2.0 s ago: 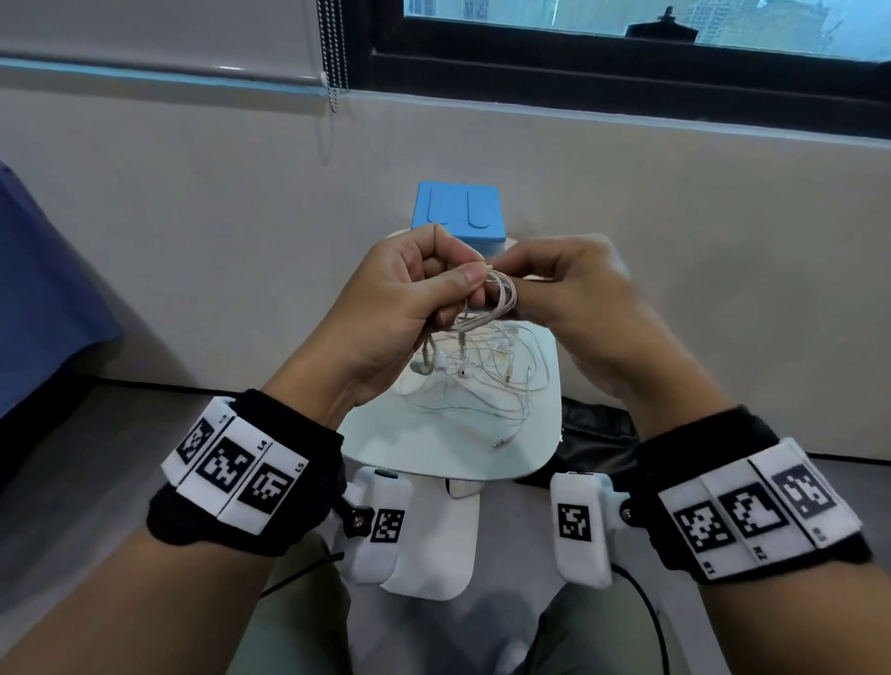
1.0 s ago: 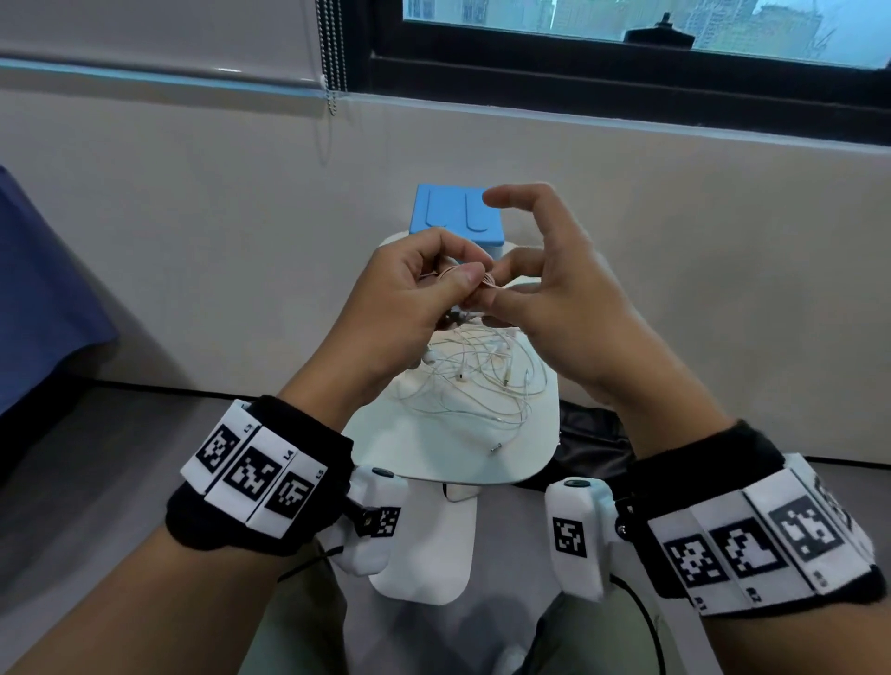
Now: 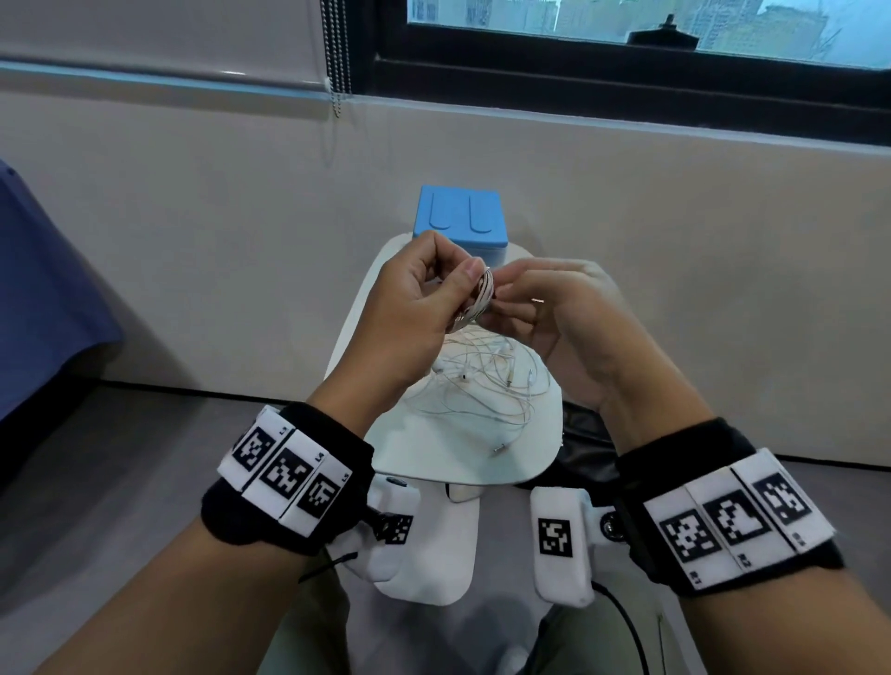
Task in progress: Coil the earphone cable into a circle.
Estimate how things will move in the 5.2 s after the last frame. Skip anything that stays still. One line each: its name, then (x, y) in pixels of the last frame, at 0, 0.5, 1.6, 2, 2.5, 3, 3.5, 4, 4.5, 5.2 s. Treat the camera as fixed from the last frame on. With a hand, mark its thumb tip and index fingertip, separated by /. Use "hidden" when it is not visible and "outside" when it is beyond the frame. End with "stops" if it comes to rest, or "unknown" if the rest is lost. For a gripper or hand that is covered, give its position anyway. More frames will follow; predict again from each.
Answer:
white wired earphones: (476, 298) (469, 320) (466, 304) (457, 307) (457, 349) (415, 437) (422, 388) (414, 393) stops
left hand: (474, 264)/(470, 283) (483, 287)/(504, 285) (472, 271)/(476, 281) (471, 279)/(472, 289) (448, 326)/(463, 317) (409, 422)/(416, 424) (423, 373)/(431, 367) (415, 382)/(414, 377) (415, 349)/(414, 310) (466, 162)/(461, 198)
right hand: (495, 299)/(480, 288) (482, 312)/(498, 256) (481, 310)/(474, 297) (475, 309)/(481, 278) (479, 357)/(473, 320) (458, 455)/(436, 432) (452, 410)/(443, 380) (460, 360)/(475, 362) (484, 405)/(489, 403) (605, 42)/(609, 65)

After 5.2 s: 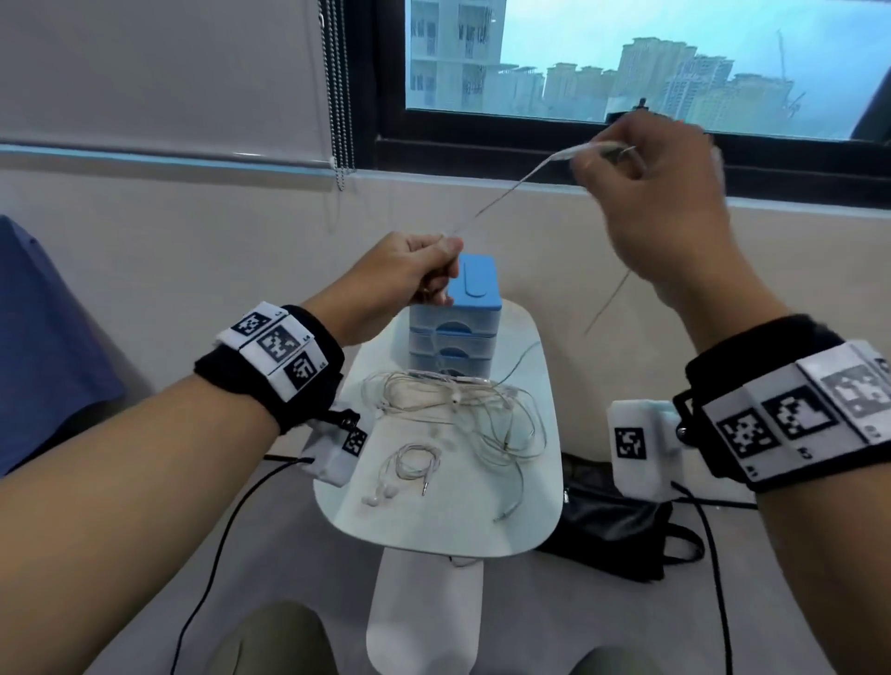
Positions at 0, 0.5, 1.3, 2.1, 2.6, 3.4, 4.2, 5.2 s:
white wired earphones: (550, 160) (504, 179) (472, 284) (426, 318) (463, 324) (472, 321) (486, 325) (468, 313)
left hand: (458, 243)/(454, 275) (390, 146)/(391, 178) (433, 261)/(426, 312) (423, 308)/(446, 304) (449, 306)/(502, 313) (471, 290)/(517, 291) (478, 307)/(508, 318) (486, 274)/(514, 281)
right hand: (577, 148)/(582, 165) (701, 235)/(693, 260) (542, 306)/(530, 343) (425, 345)/(436, 380) (496, 311)/(496, 337) (508, 309)/(487, 308) (532, 281)/(528, 309) (517, 267)/(522, 306)

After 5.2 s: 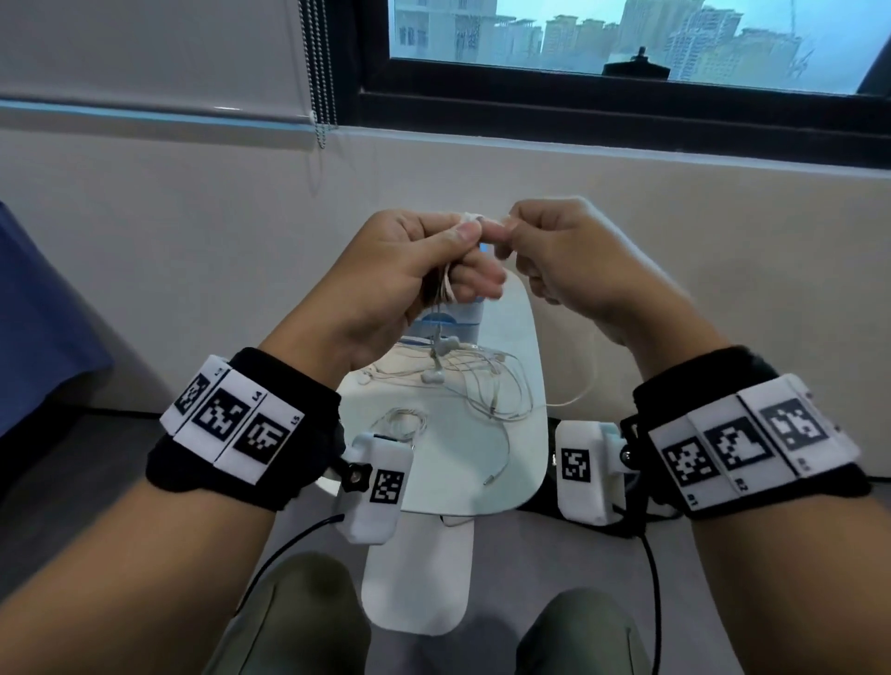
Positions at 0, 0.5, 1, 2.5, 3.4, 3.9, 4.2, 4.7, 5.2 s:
white wired earphones: (450, 271) (448, 254) (454, 245) (445, 289) (446, 306) (435, 312) (425, 321) (432, 325) (443, 312)
left hand: (467, 228)/(498, 236) (441, 227)/(473, 263) (448, 223)/(467, 219) (436, 261)/(442, 256) (433, 276)/(437, 278) (424, 268)/(431, 276) (428, 285)/(436, 288) (424, 284)/(432, 308) (438, 281)/(438, 283)
right hand: (501, 222)/(506, 263) (485, 203)/(489, 232) (485, 268)/(489, 299) (473, 256)/(493, 299) (441, 307)/(440, 302) (450, 291)/(462, 256) (436, 335)/(426, 271) (456, 249)/(449, 256) (446, 286)/(450, 278)

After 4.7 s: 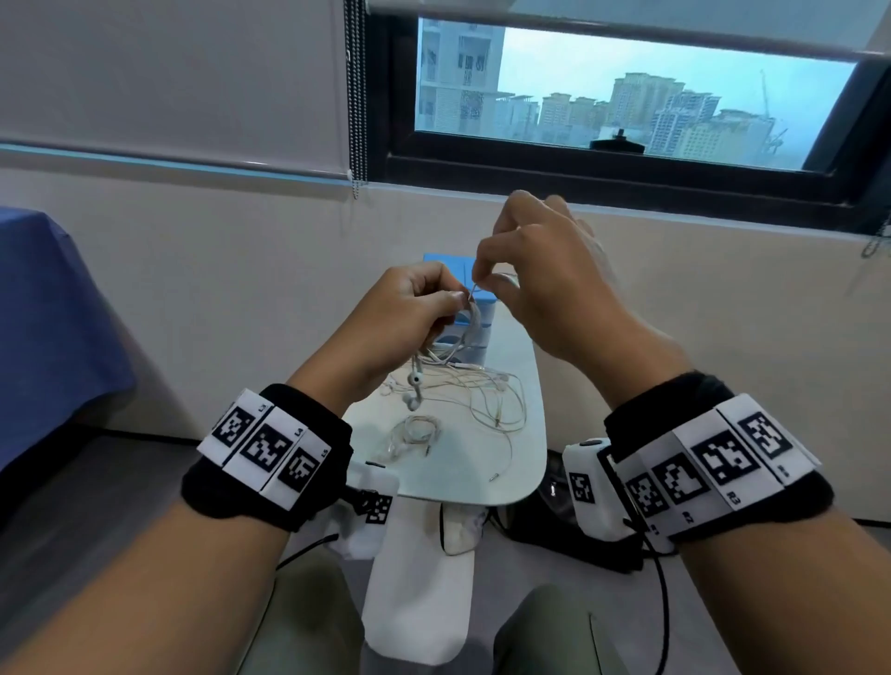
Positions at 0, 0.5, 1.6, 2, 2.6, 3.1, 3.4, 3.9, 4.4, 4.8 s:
white wired earphones: (459, 326) (465, 318) (455, 328) (465, 318) (467, 304) (465, 313) (458, 320) (463, 387) (467, 443) (470, 445)
left hand: (454, 295)/(459, 312) (461, 297)/(462, 298) (457, 311)/(455, 320) (458, 307)/(467, 303) (464, 286)/(466, 288) (477, 304)/(484, 303) (447, 304)/(455, 301) (471, 380)/(474, 361) (462, 434)/(463, 426) (460, 440)/(463, 430)
right hand: (479, 271)/(473, 276) (467, 301)/(470, 296) (470, 321)/(459, 307) (483, 287)/(478, 287) (481, 296)/(493, 282) (478, 318)/(485, 287) (482, 327)/(476, 303) (482, 396)/(490, 397) (488, 447)/(496, 450) (490, 437)/(505, 441)

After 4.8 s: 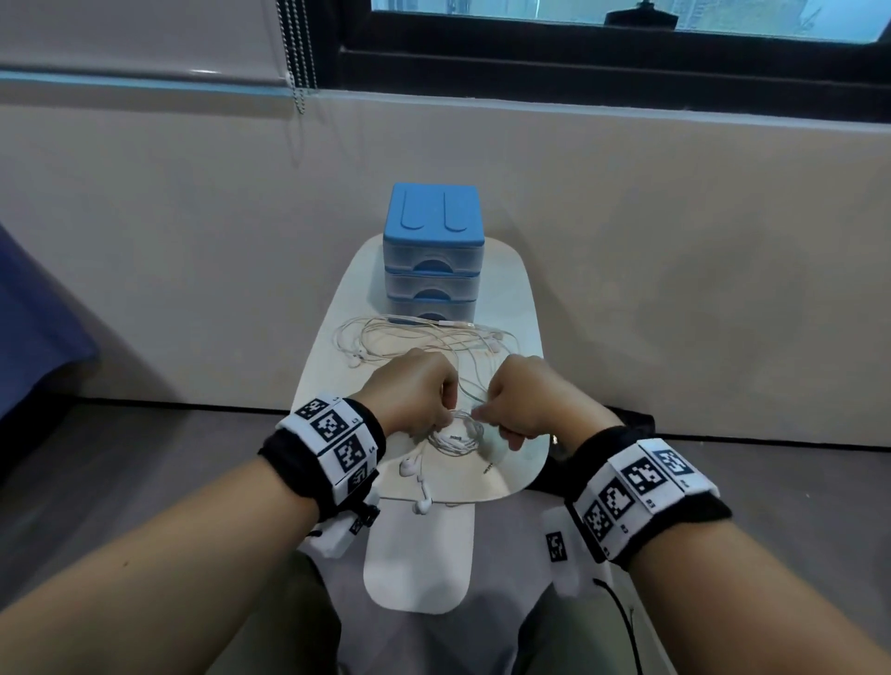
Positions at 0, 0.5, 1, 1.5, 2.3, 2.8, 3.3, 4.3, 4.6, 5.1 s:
cream flat-cable earphones: (425, 338) (425, 338) (481, 205) (530, 284) (541, 108) (504, 36) (491, 49) (513, 219) (485, 216) (414, 140)
left hand: (445, 420)/(447, 410) (430, 371)/(427, 363) (444, 224)/(431, 253) (440, 179)/(410, 197) (530, 255)/(522, 275) (344, 32)/(369, 111) outside/(340, 49) (474, 190)/(500, 155) (459, 184)/(482, 152) (415, 230)/(402, 256)
right hand: (482, 416)/(500, 420) (504, 397)/(501, 402) (500, 255)/(507, 244) (603, 213)/(580, 253) (588, 139)/(530, 127) (754, 152)/(746, 134) outside/(860, 158) (530, 303)/(513, 270) (480, 302)/(475, 288) (526, 261)/(512, 252)

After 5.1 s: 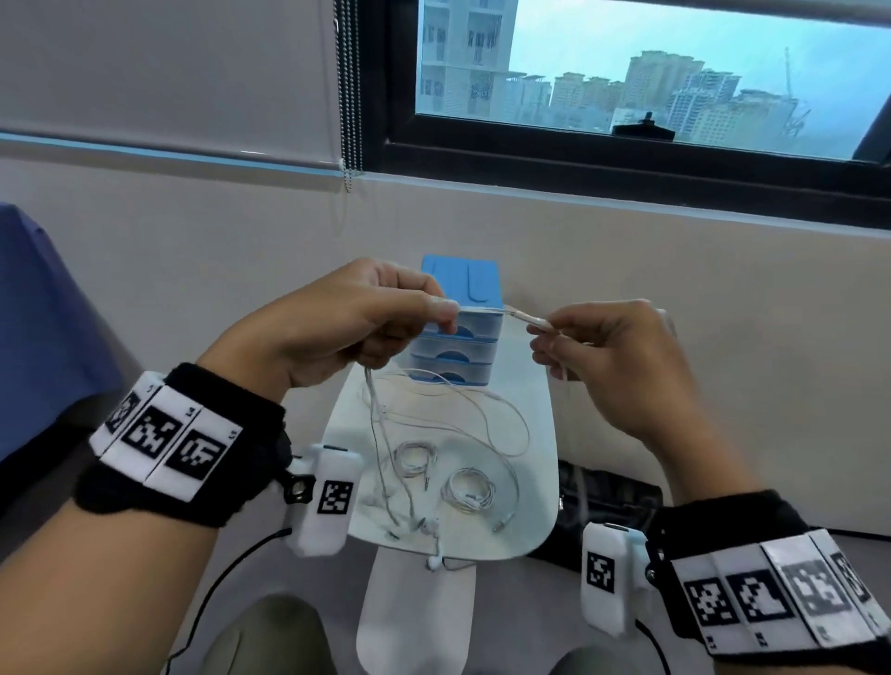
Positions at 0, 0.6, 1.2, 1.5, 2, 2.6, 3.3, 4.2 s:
cream flat-cable earphones: (510, 313) (458, 273) (430, 313) (445, 360) (449, 353) (484, 305) (471, 288) (458, 323)
left hand: (457, 313)/(445, 333) (412, 275)/(449, 294) (392, 192)/(415, 192) (411, 243)/(428, 249) (427, 334)/(454, 387) (490, 278)/(525, 251) (473, 293)/(473, 233) (462, 273)/(490, 266)
right hand: (544, 339)/(534, 332) (557, 351)/(547, 348) (486, 449)/(493, 425) (524, 389)/(521, 391) (533, 368)/(536, 381) (497, 362)/(474, 351) (511, 347)/(504, 374) (470, 397)/(480, 437)

